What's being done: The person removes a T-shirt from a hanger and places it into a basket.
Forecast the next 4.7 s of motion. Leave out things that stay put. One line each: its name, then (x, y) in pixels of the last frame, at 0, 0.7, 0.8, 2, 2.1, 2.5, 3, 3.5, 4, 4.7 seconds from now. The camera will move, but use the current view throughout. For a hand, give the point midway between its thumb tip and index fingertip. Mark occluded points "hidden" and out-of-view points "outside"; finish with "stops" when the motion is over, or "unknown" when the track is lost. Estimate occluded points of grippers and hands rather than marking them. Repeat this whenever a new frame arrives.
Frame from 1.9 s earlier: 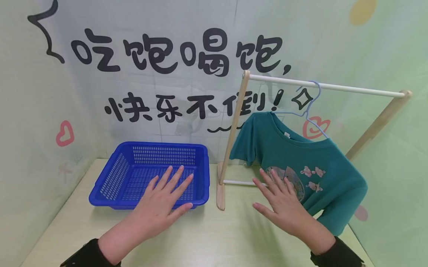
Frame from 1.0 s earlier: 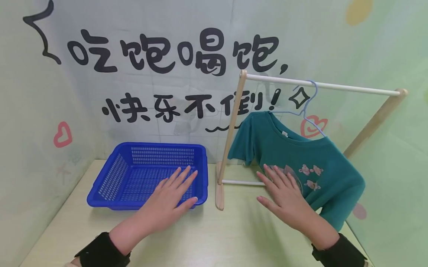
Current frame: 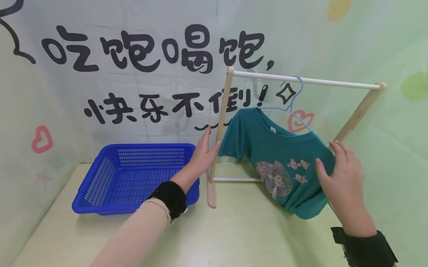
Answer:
teal T-shirt: (281, 159) (282, 156) (282, 156) (285, 151) (285, 151) (286, 152) (282, 167) (280, 173) (282, 174) (293, 191)
light blue wire hanger: (290, 112) (291, 111) (291, 111) (301, 102) (304, 103) (308, 107) (297, 124) (294, 129) (293, 131) (291, 156)
left hand: (212, 133) (218, 129) (218, 129) (217, 128) (217, 129) (217, 128) (218, 129) (216, 129) (222, 133) (237, 151)
right hand: (316, 149) (319, 149) (319, 148) (331, 147) (332, 148) (336, 155) (328, 168) (325, 173) (325, 176) (337, 190)

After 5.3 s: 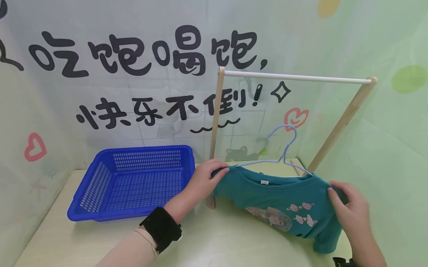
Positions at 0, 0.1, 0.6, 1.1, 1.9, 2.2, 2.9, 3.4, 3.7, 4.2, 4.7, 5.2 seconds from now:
teal T-shirt: (280, 202) (277, 203) (267, 205) (256, 210) (245, 218) (246, 219) (244, 219) (241, 220) stops
light blue wire hanger: (283, 161) (282, 162) (273, 166) (260, 174) (254, 193) (256, 196) (261, 196) (269, 197) (275, 194) (276, 192) (269, 193) (255, 204)
left hand: (226, 167) (226, 169) (219, 183) (207, 195) (204, 210) (204, 212) (195, 208) (188, 206) (185, 205) (187, 205) (186, 190) (207, 209)
right hand: (321, 183) (320, 182) (309, 175) (290, 176) (252, 191) (251, 193) (260, 192) (268, 191) (275, 189) (274, 187) (267, 189) (253, 201)

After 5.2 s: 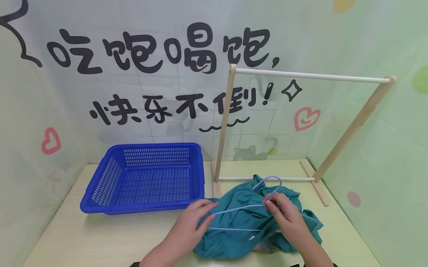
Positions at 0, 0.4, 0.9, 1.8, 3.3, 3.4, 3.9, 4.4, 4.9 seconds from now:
light blue wire hanger: (263, 205) (261, 206) (256, 196) (244, 190) (230, 183) (228, 183) (222, 181) (215, 176) (218, 177)
left hand: (214, 208) (214, 215) (205, 211) (193, 204) (181, 199) (180, 198) (174, 197) stops
right hand: (262, 201) (259, 203) (271, 196) (276, 197) (282, 196) (283, 196) (288, 196) stops

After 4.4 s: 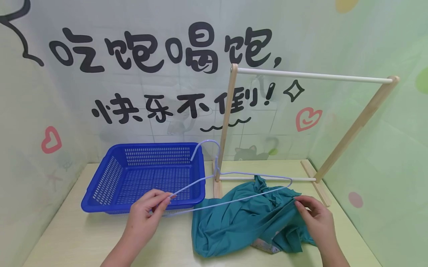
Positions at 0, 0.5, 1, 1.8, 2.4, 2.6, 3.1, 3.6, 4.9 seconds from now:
light blue wire hanger: (217, 175) (219, 176) (225, 179) (244, 188) (260, 187) (266, 186) (284, 180) (305, 168) (315, 150)
left hand: (172, 195) (175, 196) (180, 199) (195, 201) (210, 195) (216, 191) (213, 164) (215, 141) (222, 138)
right hand: (290, 197) (288, 196) (293, 190) (288, 200) (307, 205) (314, 206) (334, 211) (349, 212) (360, 193)

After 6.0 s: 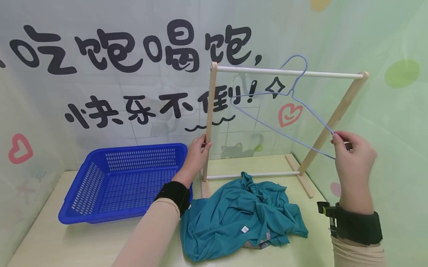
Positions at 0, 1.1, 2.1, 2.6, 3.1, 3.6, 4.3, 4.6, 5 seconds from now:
teal T-shirt: (241, 218) (241, 218) (241, 218) (241, 218) (241, 218) (239, 216) (232, 216) (226, 217) (220, 217)
light blue wire hanger: (292, 94) (281, 104) stops
left hand: (207, 138) (207, 138) (206, 143) (214, 181) (204, 218) (199, 221) (205, 220) (209, 220) (214, 222)
right hand: (326, 134) (320, 145) (312, 178) (296, 186) (276, 196) (264, 202) (242, 212) (231, 213) (224, 212)

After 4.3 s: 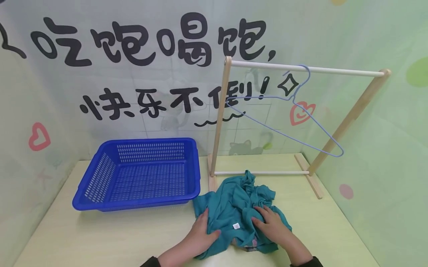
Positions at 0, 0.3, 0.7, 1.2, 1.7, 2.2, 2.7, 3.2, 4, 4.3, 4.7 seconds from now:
teal T-shirt: (239, 213) (233, 213) (227, 213) (226, 214) (224, 216) (218, 217) (215, 212) (205, 201) (161, 169) (155, 169) (154, 170)
left hand: (212, 216) (216, 215) (221, 218) (221, 219) (217, 215) (213, 210) (208, 204) (199, 194) (154, 164) (146, 164) (146, 164)
right hand: (249, 209) (238, 210) (231, 209) (225, 211) (222, 212) (231, 218) (251, 203) (255, 200) (258, 201) stops

